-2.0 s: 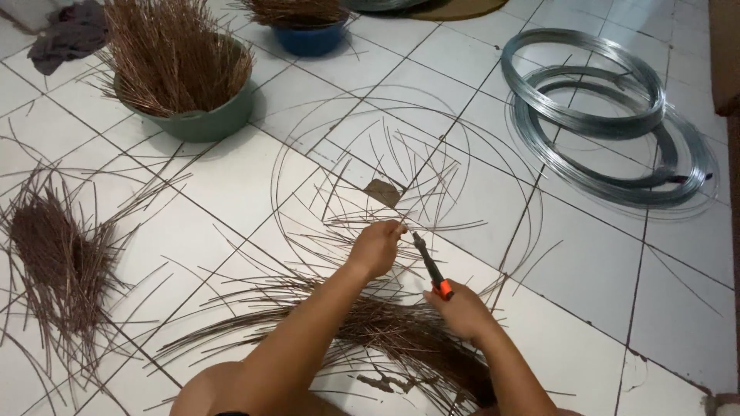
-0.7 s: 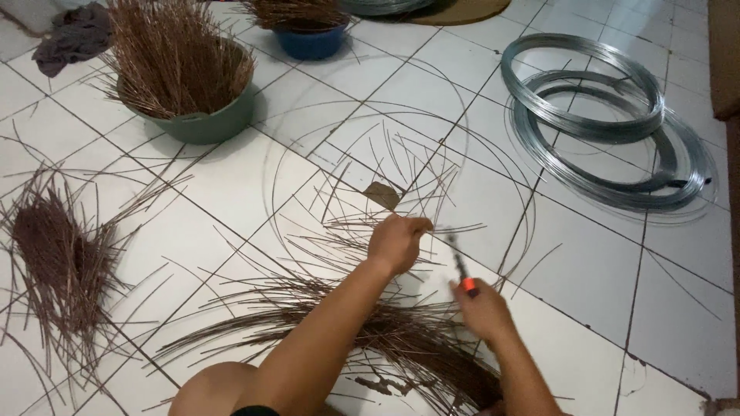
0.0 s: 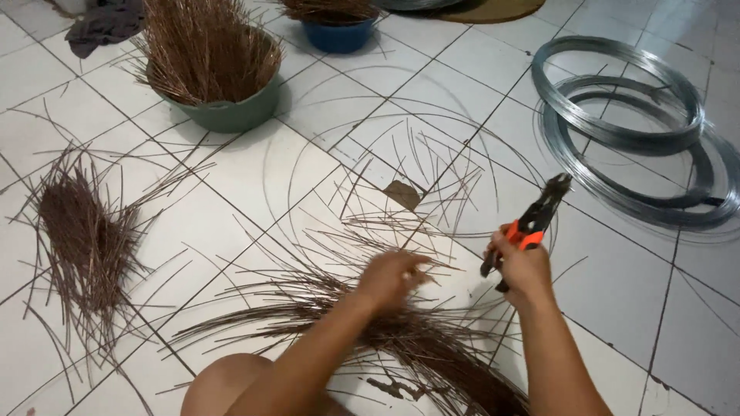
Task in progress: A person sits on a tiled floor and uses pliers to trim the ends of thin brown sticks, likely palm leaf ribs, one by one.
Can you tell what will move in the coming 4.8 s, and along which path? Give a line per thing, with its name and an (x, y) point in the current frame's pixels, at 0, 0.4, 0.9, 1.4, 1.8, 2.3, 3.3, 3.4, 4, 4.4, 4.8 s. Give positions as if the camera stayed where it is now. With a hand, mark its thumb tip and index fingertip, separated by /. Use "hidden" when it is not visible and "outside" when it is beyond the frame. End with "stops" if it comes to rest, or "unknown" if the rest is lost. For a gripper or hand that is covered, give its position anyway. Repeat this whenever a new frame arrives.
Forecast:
black and orange cutting pliers: (530, 225) (604, 216) (631, 212) (586, 238) (563, 269) (472, 276) (518, 285) (508, 275) (591, 273) (646, 274) (628, 276)
left hand: (425, 281)/(429, 263) (316, 259)/(309, 243) (315, 243)/(316, 239) (306, 215)/(307, 207) (342, 223)/(343, 212) (396, 253)/(394, 250) (400, 262)/(401, 259) (418, 276)/(418, 273) (392, 260)/(384, 268) (390, 267)/(379, 271) (418, 284)/(408, 285)
right hand: (495, 234)/(501, 230) (561, 220)/(570, 211) (591, 212)/(597, 204) (551, 244)/(556, 238) (534, 280)/(535, 273) (460, 303)/(460, 306) (498, 300)/(492, 293) (484, 287)/(478, 279) (560, 280)/(560, 271) (605, 275)/(610, 267) (589, 278)/(594, 281)

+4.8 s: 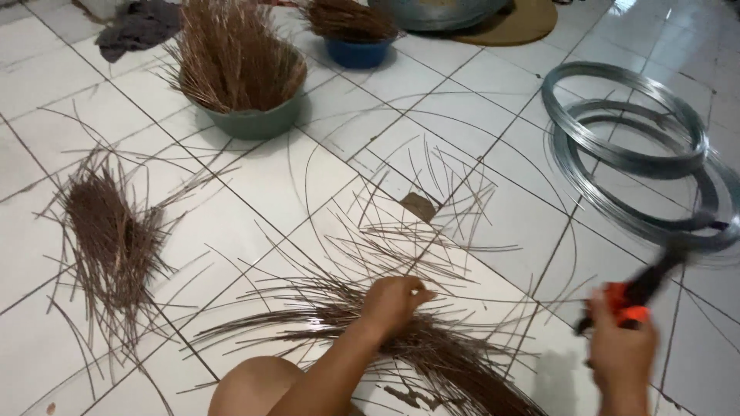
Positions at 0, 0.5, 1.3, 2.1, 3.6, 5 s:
black and orange cutting pliers: (636, 292) (614, 282) (658, 287) (628, 296) (553, 286) (481, 303)
left hand: (432, 294)/(421, 295) (449, 293)/(436, 299) (422, 286)/(407, 290) (410, 264)/(391, 268) (435, 286)/(433, 281) (414, 270)/(415, 274)
right hand: (599, 293)/(603, 296) (577, 287)/(581, 280) (618, 287)/(624, 280) (598, 292)/(599, 292) (530, 293)/(527, 292) (462, 322)/(468, 314)

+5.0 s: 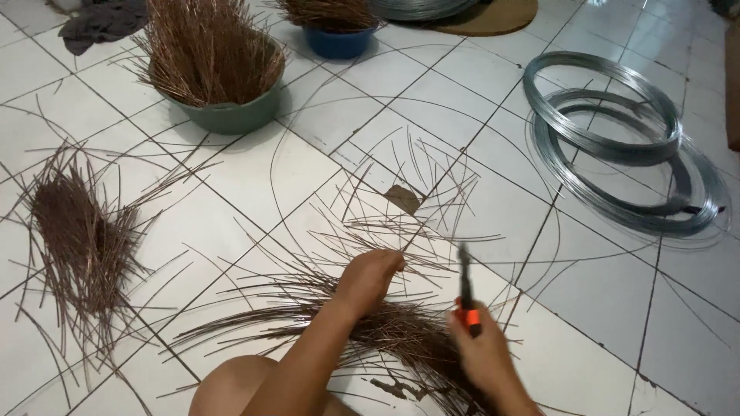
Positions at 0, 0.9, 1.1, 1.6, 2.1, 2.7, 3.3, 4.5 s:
black and orange cutting pliers: (467, 294) (432, 306) (432, 306) (429, 311) (417, 328) (420, 338) (504, 302) (513, 283)
left hand: (400, 263)/(402, 267) (406, 269)/(406, 270) (407, 268)/(405, 270) (410, 267)/(414, 258) (416, 276)/(415, 276) (404, 272)/(408, 270) (359, 257)/(357, 259) (398, 299)/(397, 299)
right hand: (449, 313)/(455, 305) (420, 329)/(425, 327) (419, 334)/(426, 328) (419, 340)/(429, 343) (413, 352)/(424, 342) (421, 358)/(427, 339) (490, 301)/(480, 321) (484, 284)/(483, 281)

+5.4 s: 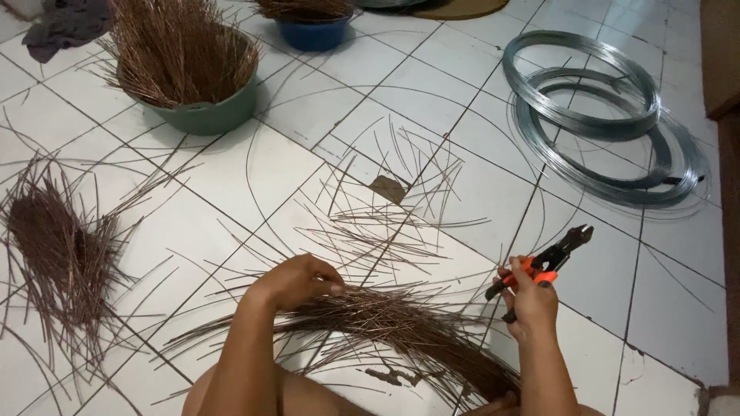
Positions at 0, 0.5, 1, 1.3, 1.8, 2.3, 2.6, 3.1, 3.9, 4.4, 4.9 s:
black and orange cutting pliers: (541, 265) (463, 265) (507, 259) (464, 268) (532, 261) (470, 268) (512, 259) (516, 258) (526, 254) (486, 258) (493, 258)
left hand: (340, 295)/(340, 292) (384, 278)/(385, 273) (341, 278)/(343, 279) (387, 287)/(385, 286) (354, 298)/(363, 296) (406, 293)/(410, 285) (385, 293)/(388, 287) (388, 296)/(395, 292) (383, 286)/(389, 284) (409, 293)/(409, 294) (400, 287)/(400, 286)
right hand: (517, 261)/(518, 260) (444, 280)/(443, 265) (485, 269)/(483, 256) (447, 284)/(447, 263) (514, 262)/(514, 252) (446, 284)/(459, 261) (489, 269)/(493, 253) (492, 273)/(498, 253) (505, 258)/(511, 245) (462, 271)/(469, 260) (474, 276)/(476, 257)

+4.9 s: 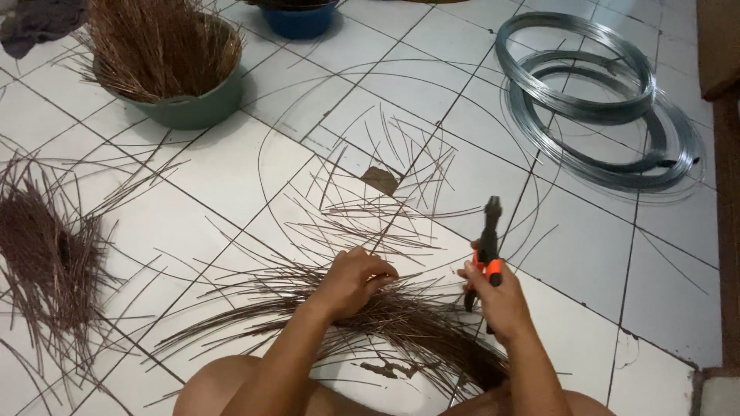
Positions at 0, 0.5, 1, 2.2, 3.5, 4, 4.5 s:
black and orange cutting pliers: (487, 250) (477, 256) (449, 287) (424, 313) (435, 308) (551, 255) (553, 257)
long thin looped brown wire: (372, 74) (377, 73) (378, 74) (378, 74) (388, 71) (394, 75) (394, 78)
left hand: (393, 282)/(393, 281) (418, 279)/(418, 283) (402, 259)/(402, 257) (414, 268)/(417, 266) (409, 266)/(410, 269) (408, 289)/(413, 290) (369, 280)/(374, 274)
right hand: (468, 268)/(470, 248) (461, 274)/(462, 254) (444, 315)/(446, 314) (425, 342)/(428, 315) (444, 326)/(448, 330) (549, 250)/(527, 249) (536, 254)/(531, 257)

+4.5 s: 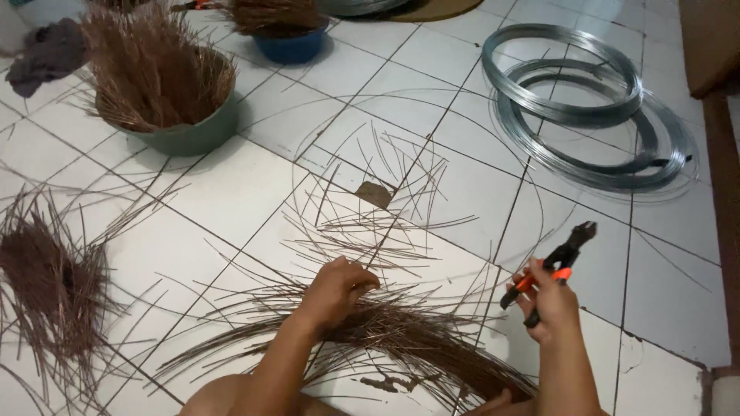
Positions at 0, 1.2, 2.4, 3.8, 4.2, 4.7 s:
black and orange cutting pliers: (554, 263) (497, 260) (500, 261) (458, 261) (425, 268) (423, 266)
long thin looped brown wire: (387, 94) (377, 94) (371, 93) (382, 92) (390, 90) (389, 90)
left hand: (369, 291)/(374, 286) (416, 277)/(411, 280) (413, 267)/(411, 269) (396, 236)/(394, 234) (398, 228)/(396, 229) (401, 231)/(398, 228)
right hand: (536, 261)/(532, 264) (470, 261)/(477, 255) (478, 258)/(483, 252) (438, 280)/(444, 269) (417, 293)/(419, 288) (414, 288)/(417, 283)

